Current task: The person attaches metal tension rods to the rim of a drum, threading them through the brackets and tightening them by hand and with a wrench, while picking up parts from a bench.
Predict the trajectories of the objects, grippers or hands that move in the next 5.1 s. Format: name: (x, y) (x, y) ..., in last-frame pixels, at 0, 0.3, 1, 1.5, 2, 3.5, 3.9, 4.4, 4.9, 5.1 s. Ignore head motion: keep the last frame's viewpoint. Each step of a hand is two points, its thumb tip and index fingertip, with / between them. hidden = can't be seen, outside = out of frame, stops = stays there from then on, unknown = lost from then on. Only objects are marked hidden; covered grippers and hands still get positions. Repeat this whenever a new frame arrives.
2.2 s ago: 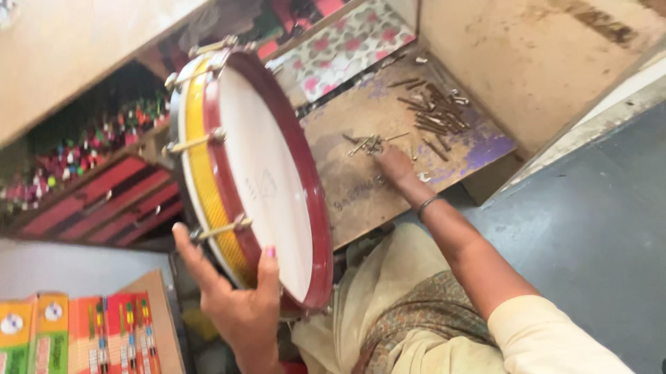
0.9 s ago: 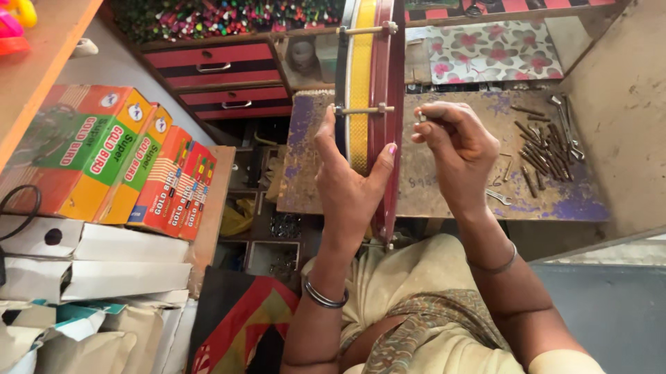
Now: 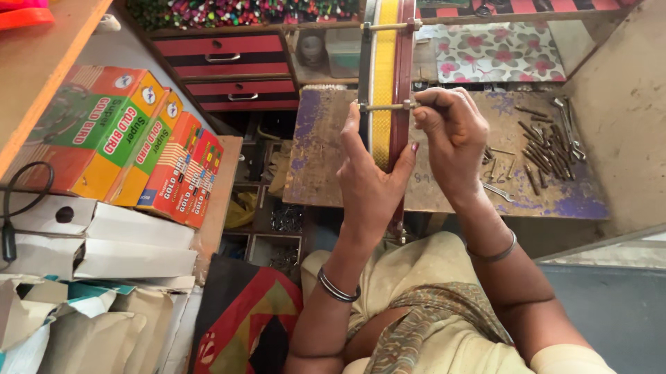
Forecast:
red and yellow drum: (387, 99) (399, 102) (396, 105) (388, 104) (395, 103) (415, 99) (410, 96) (421, 119) (411, 120) (411, 112)
small silver nut: (414, 104) (425, 117) (422, 121) (416, 119) (414, 116) (434, 129) (429, 124) (469, 48) hidden hidden
left hand: (414, 145)/(351, 104) (423, 157)/(360, 111) (420, 160)/(357, 116) (415, 158)/(349, 117) (419, 155)/(354, 114) (433, 168)/(372, 121) (429, 163)/(368, 115) (398, 195)/(379, 163) (384, 192)/(374, 172) (386, 161)/(357, 128)
right hand: (417, 106)/(420, 99) (431, 103)/(434, 119) (426, 109)/(428, 131) (448, 127)/(425, 111) (453, 124)/(429, 109) (434, 137)/(446, 129) (433, 126)/(439, 125) (403, 190)/(407, 166) (402, 183)/(409, 140) (390, 183)/(391, 132)

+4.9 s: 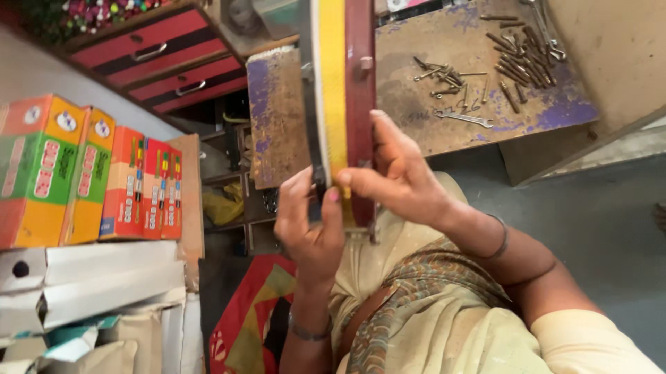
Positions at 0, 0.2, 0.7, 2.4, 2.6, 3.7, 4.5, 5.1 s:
red and yellow drum: (339, 99) (329, 95) (332, 82) (314, 104) (310, 115) (312, 122) (314, 123) (309, 133)
brass tension rod: hidden hidden hidden hidden (247, 64) (249, 88) (311, 89) (343, 75)
left hand: (331, 187)/(315, 168) (307, 168)/(273, 129) (324, 130)/(258, 76) (346, 162)/(256, 117) (344, 166)/(256, 121) (345, 174)/(259, 128) (345, 168)/(258, 121) (343, 167)/(253, 119)
right hand: (347, 173)/(344, 121) (327, 183)/(317, 121) (418, 131)/(409, 126) unknown

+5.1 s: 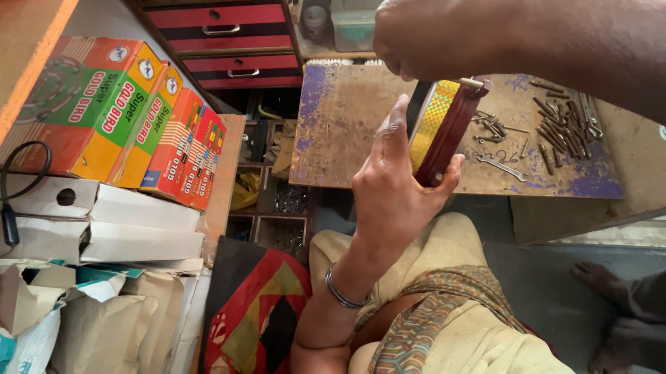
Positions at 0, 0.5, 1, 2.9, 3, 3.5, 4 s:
red and yellow drum: (443, 119) (441, 124) (439, 127) (453, 114) (457, 109) (483, 77) (479, 73)
brass tension rod: (466, 82) hidden hidden (462, 74) (464, 74) (487, 71) (490, 76)
left hand: (459, 159)/(400, 95) (462, 157)/(399, 96) (462, 156)/(400, 96) (492, 92)/(500, 5) (505, 88)/(505, 8) (535, 89)/(522, 33) (547, 84)/(507, 59)
right hand: (431, 71)/(463, 61) (436, 82)/(454, 70) (433, 104)/(458, 81) (556, 46)/(547, 45) (550, 57)/(543, 55) (486, 135)/(490, 132) (482, 128)/(486, 121)

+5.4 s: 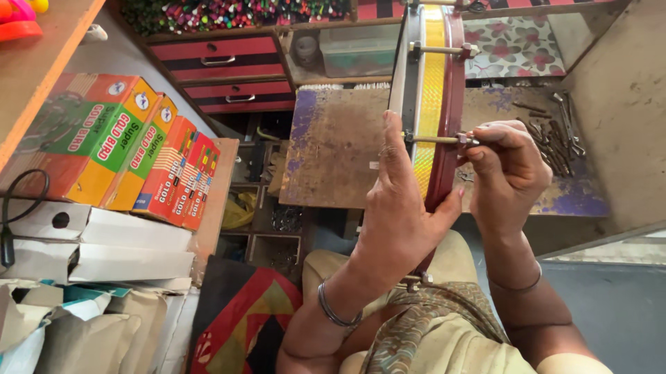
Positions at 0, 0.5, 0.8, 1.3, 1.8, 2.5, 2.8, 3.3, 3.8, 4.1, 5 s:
red and yellow drum: (435, 119) (432, 120) (435, 118) (437, 118) (437, 116) (437, 117) (438, 119) (436, 119) (431, 129) (426, 126) (405, 130)
brass tension rod: (435, 139) (436, 144) (437, 140) (437, 142) (436, 140) (435, 143) (437, 149) (438, 144) (441, 81) (442, 43) (423, 51)
small silver nut: (470, 138) (471, 146) (471, 141) (466, 144) (465, 141) (463, 146) (467, 151) (467, 146) (475, 81) (474, 44) (454, 58)
left hand: (460, 193)/(381, 114) (457, 200)/(383, 120) (458, 197)/(386, 117) (459, 198)/(386, 116) (462, 194)/(387, 114) (458, 198)/(383, 117) (459, 205)/(384, 123) (463, 197)/(390, 116) (432, 177)/(380, 109) (421, 213)/(387, 162) (424, 166)/(362, 102)
right hand: (472, 144)/(479, 136) (496, 142)/(472, 149) (484, 133)/(473, 166) (483, 145)/(467, 153) (485, 144)/(473, 135) (463, 151)/(487, 138) (468, 156)/(481, 144) (476, 137)/(478, 145) (452, 208)/(454, 151) (443, 168)/(454, 125) (433, 170)/(425, 151)

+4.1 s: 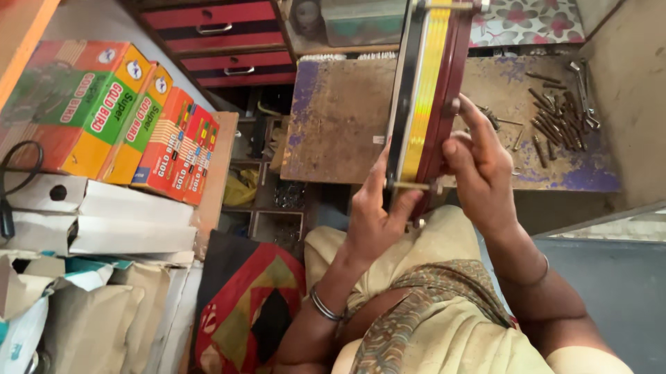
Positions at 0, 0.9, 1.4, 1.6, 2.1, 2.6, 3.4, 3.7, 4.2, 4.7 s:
red and yellow drum: (429, 99) (406, 103) (418, 81) (415, 76) (408, 71) (421, 84) (416, 133) (416, 132) (412, 145) (415, 148)
brass tension rod: (447, 5) (426, 14) (424, 15) (410, 24) (417, 24) (443, 8) hidden hidden hidden hidden
small silver nut: (483, 5) (460, 21) (462, 23) (445, 32) (454, 29) (482, 15) hidden hidden hidden hidden
brass tension rod: (539, 152) (539, 152) (550, 140) (552, 128) (559, 86) (573, 9) (363, 108) hidden hidden hidden
left hand: (422, 192)/(386, 139) (426, 141)/(360, 73) (423, 143)/(362, 65) (415, 146)/(359, 70) (414, 149)/(348, 75) (449, 180)/(353, 88) (429, 183)/(373, 119) (434, 183)/(378, 115) (430, 180)/(368, 113) (435, 185)/(375, 120)
right hand: (446, 144)/(459, 98) (435, 148)/(427, 127) (542, 140)/(541, 136) (528, 147)/(534, 139) (538, 147)/(542, 145) (606, 18)/(613, 8) (338, 81)/(333, 76) (339, 86)/(337, 90) (378, 124)/(401, 115) (380, 123)/(398, 112)

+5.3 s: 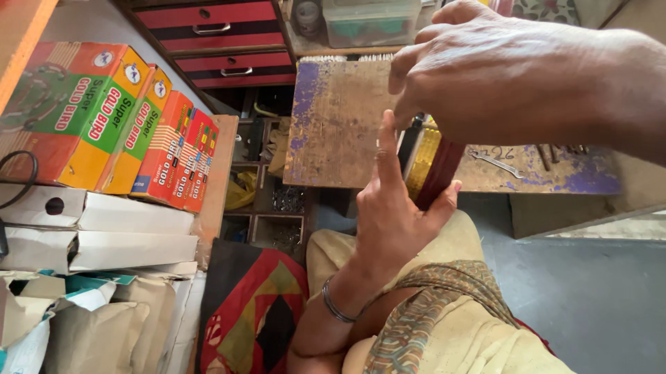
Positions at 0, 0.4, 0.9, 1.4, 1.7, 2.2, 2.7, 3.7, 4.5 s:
red and yellow drum: (435, 151) (451, 104) (441, 100) (439, 88) (437, 82) (445, 83) (445, 83) (443, 84) (453, 87)
brass tension rod: hidden (470, 19) (469, 18) (453, 26) (450, 23) (463, 20) (464, 18) (460, 21) (471, 25)
small silver nut: hidden hidden (508, 23) (492, 31) (488, 28) (502, 24) (503, 21) (498, 24) (509, 29)
brass tension rod: hidden (443, 122) (431, 129) (421, 135) (418, 133) (432, 127) (436, 123) (434, 121) (440, 127)
small silver nut: hidden hidden hidden hidden hidden hidden (500, 131) (466, 124) (476, 134)
left hand: (456, 187)/(381, 114) (455, 180)/(394, 110) (448, 182)/(385, 111) (438, 184)/(372, 117) (436, 187)/(368, 117) (444, 182)/(381, 111) (448, 181)/(383, 109) (452, 176)/(386, 106) (457, 186)/(393, 114)
right hand: (444, 136)/(397, 122) (527, 68)/(500, 58) (548, 139)/(543, 133) (493, 136)/(490, 128) (499, 143)/(501, 136) (506, 143)/(506, 137) (505, 127)/(502, 123) (466, 131)/(474, 116) (479, 139)/(483, 135)

